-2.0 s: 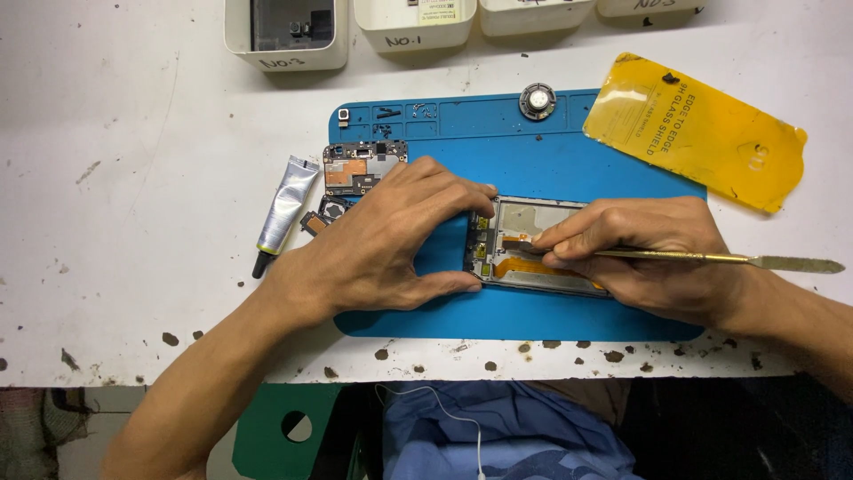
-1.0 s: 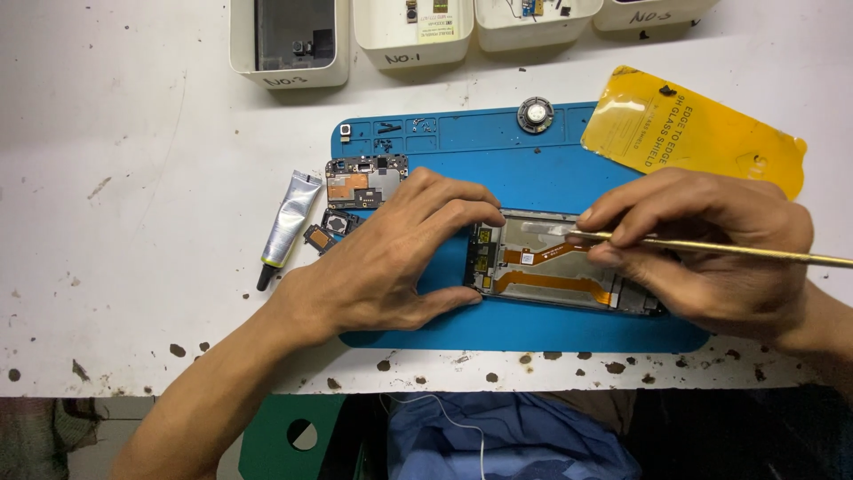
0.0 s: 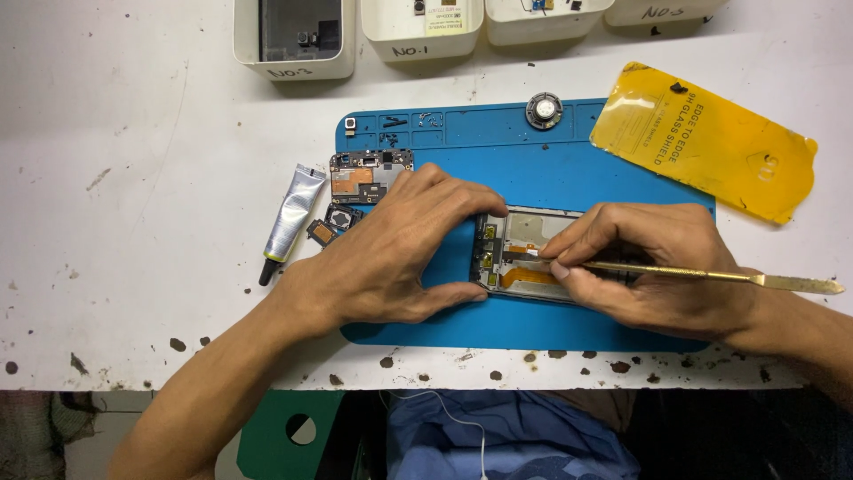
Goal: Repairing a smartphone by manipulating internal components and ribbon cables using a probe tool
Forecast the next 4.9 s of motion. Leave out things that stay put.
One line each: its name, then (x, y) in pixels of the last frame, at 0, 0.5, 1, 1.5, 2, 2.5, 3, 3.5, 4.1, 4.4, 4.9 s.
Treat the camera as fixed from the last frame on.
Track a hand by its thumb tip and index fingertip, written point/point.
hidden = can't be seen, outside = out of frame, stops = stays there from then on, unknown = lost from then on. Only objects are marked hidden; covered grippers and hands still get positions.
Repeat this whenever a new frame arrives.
gold metal probe tool: (669, 271) (678, 255) (676, 257) (675, 242) (671, 246) (668, 254) (666, 245) (728, 133) (743, 167) (726, 150) (676, 137)
left hand: (489, 298)/(498, 214) (488, 298)/(497, 215) (487, 298)/(498, 217) (487, 298)/(497, 215) (487, 300)/(499, 215) (488, 300)/(499, 219) (490, 300)/(499, 221) (484, 293)/(509, 254) (464, 236)/(421, 251) (478, 306)/(487, 194) (480, 267)/(507, 210)
right hand: (553, 274)/(568, 265) (563, 273)/(581, 263) (554, 280)/(577, 272) (557, 271)/(578, 260) (556, 276)/(575, 266) (556, 280)/(571, 271) (557, 273)/(570, 266) (748, 91)/(716, 115) (720, 88)/(726, 127) (719, 91)/(712, 136) (656, 171)/(640, 175)

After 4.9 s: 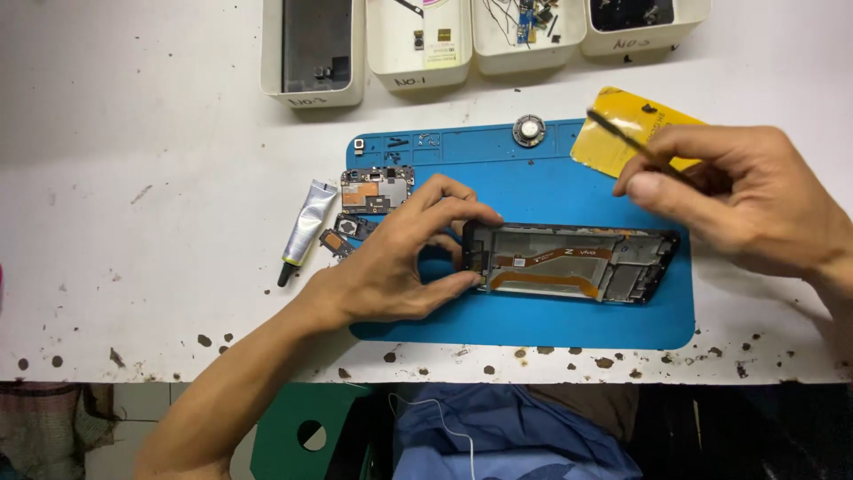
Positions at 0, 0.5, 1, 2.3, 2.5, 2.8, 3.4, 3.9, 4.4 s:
opened smartphone frame with orange ribbon cables: (569, 263) (569, 258) (575, 260) (525, 296) (524, 297) (520, 297) (527, 280) (518, 278) (521, 290)
gold metal probe tool: (653, 157) (665, 198) (677, 181) (609, 265) (609, 265) (607, 263) (621, 263) (623, 254) (625, 244)
left hand: (476, 274)/(498, 224) (469, 258)/(485, 191) (457, 291)/(478, 166) (452, 169)/(514, 159) (453, 169)/(513, 159) (454, 169)/(517, 161) (462, 179)/(514, 163) (528, 295)/(511, 167) (512, 330)/(524, 187)
right hand: (636, 188)/(624, 190) (614, 235)/(603, 215) (621, 226)/(603, 219) (575, 286)/(555, 315) (574, 290)/(556, 315) (573, 291)/(546, 312) (565, 295)/(572, 313) (575, 281)/(581, 238) (564, 278)/(571, 220)

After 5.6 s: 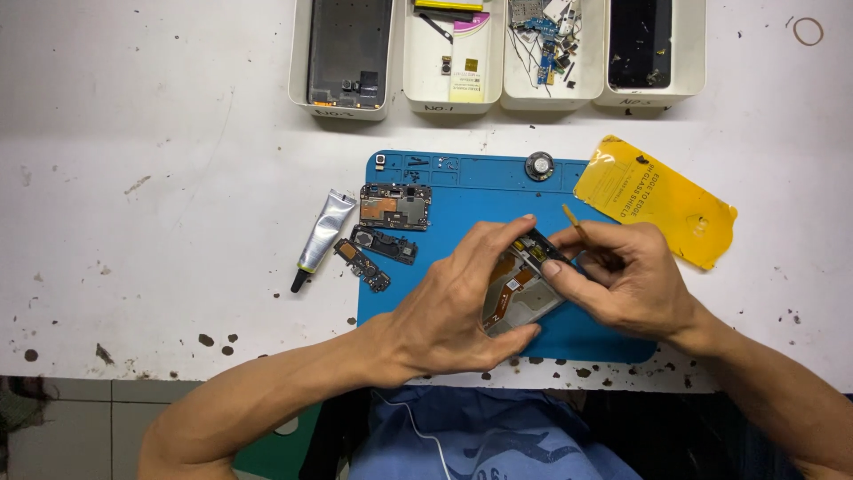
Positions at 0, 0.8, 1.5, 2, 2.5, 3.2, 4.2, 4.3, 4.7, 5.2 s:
opened smartphone frame with orange ribbon cables: (517, 287) (524, 281) (510, 251) (519, 265) (510, 247) (520, 256) (520, 261) stops
gold metal probe tool: (582, 236) (652, 240) (700, 182) (713, 199) (710, 253) (706, 296) (706, 326) (705, 325) (705, 335) (709, 354)
left hand: (533, 326)/(531, 218) (512, 264)/(560, 269) (481, 215)/(545, 206) (520, 285)/(508, 160) (510, 248)/(476, 144) (526, 271)/(490, 154) (529, 278)/(493, 159) stops
right hand: (545, 271)/(545, 255) (588, 245)/(580, 227) (671, 206)/(625, 175) (685, 216)/(640, 218) (625, 274)/(637, 256) (611, 288)/(610, 276) (599, 298)/(595, 293) (594, 295)/(593, 291) (598, 304)/(599, 299) (590, 309)/(589, 306)

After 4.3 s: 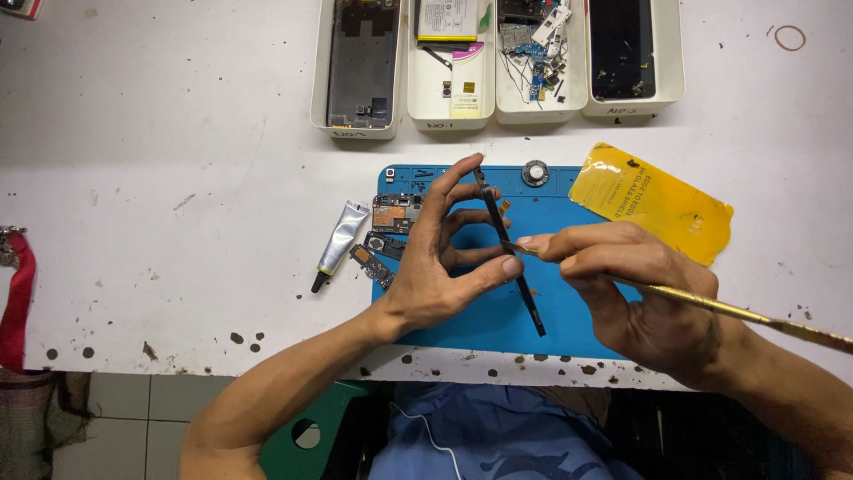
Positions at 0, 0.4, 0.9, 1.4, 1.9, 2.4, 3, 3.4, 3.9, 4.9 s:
opened smartphone frame with orange ribbon cables: (508, 249) (508, 251) (509, 252) (494, 256) (501, 273) (490, 277) (489, 264) (497, 262) (496, 258) (489, 252)
gold metal probe tool: (666, 291) (665, 299) (670, 315) (688, 269) (692, 226) (696, 212) (575, 319) (555, 339) (550, 348) (673, 218)
left hand: (515, 264)/(480, 159) (515, 265)/(479, 161) (515, 264)/(480, 162) (487, 273)/(486, 164) (480, 274)/(488, 173) (448, 267)/(474, 180) (448, 246)/(476, 166) (462, 246)/(487, 168) (462, 242)/(495, 168) (472, 207)/(496, 192)
right hand: (570, 271)/(567, 267) (573, 278)/(572, 273) (566, 284)/(564, 279) (619, 266)/(619, 249) (597, 253)/(592, 233) (626, 226)/(622, 207) (516, 329)/(520, 293) (514, 307)/(506, 288) (515, 307)/(511, 290) (719, 199)/(579, 190)

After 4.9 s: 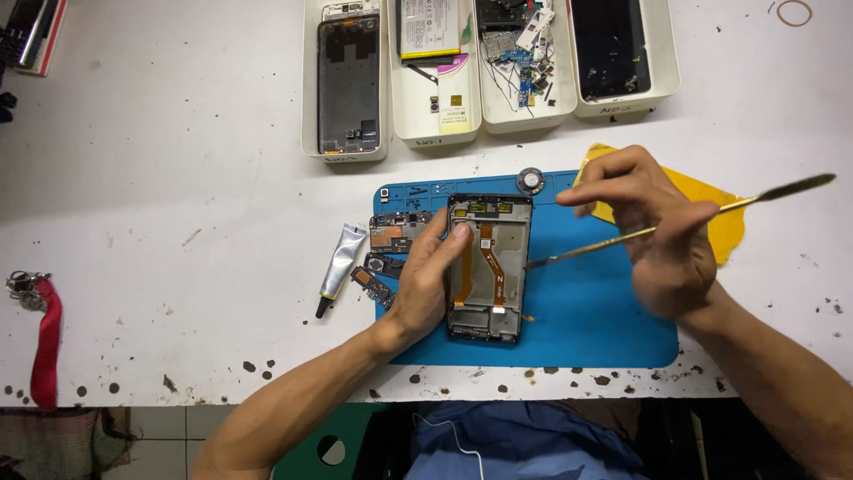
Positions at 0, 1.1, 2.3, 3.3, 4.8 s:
gold metal probe tool: (666, 228) (604, 231) (612, 207) (602, 213) (566, 247)
left hand: (464, 225)/(489, 206) (461, 224)/(483, 204) (461, 218)/(483, 200) (462, 222)/(481, 220) (455, 217)/(472, 189)
right hand: (710, 208)/(569, 202) (523, 232)/(533, 217) (530, 216)/(541, 213) (526, 222)/(540, 222) (575, 272)/(557, 230)

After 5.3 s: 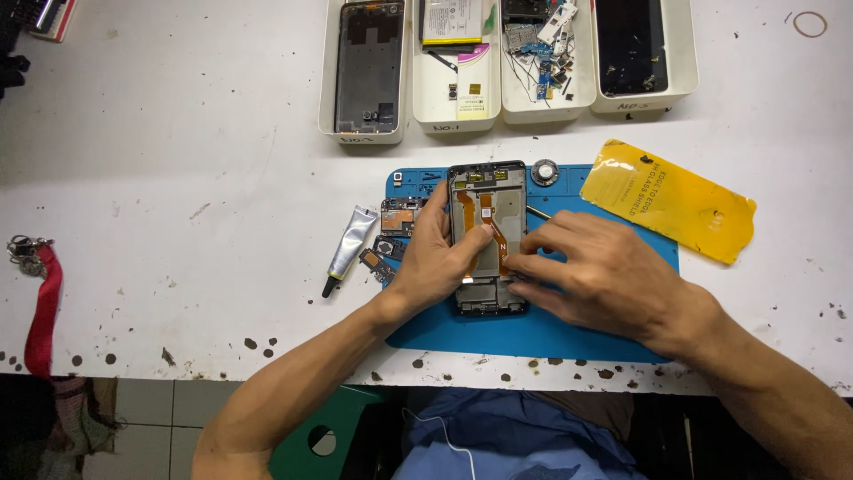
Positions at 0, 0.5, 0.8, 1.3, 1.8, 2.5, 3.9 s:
opened smartphone frame with orange ribbon cables: (488, 239) (490, 237) (490, 238) (490, 238) (489, 239) (489, 242) (500, 269)
left hand: (491, 222)/(487, 192) (497, 236)/(487, 192) (496, 236)/(486, 188) (488, 244)/(482, 181) (488, 245)/(487, 185) (486, 245)/(486, 188) (501, 274)/(461, 190)
right hand: (511, 284)/(512, 263) (507, 271)/(514, 261) (508, 269)/(513, 260) (510, 264)/(513, 260) (528, 240)/(526, 234) (510, 265)/(499, 249) (518, 258)/(501, 225)

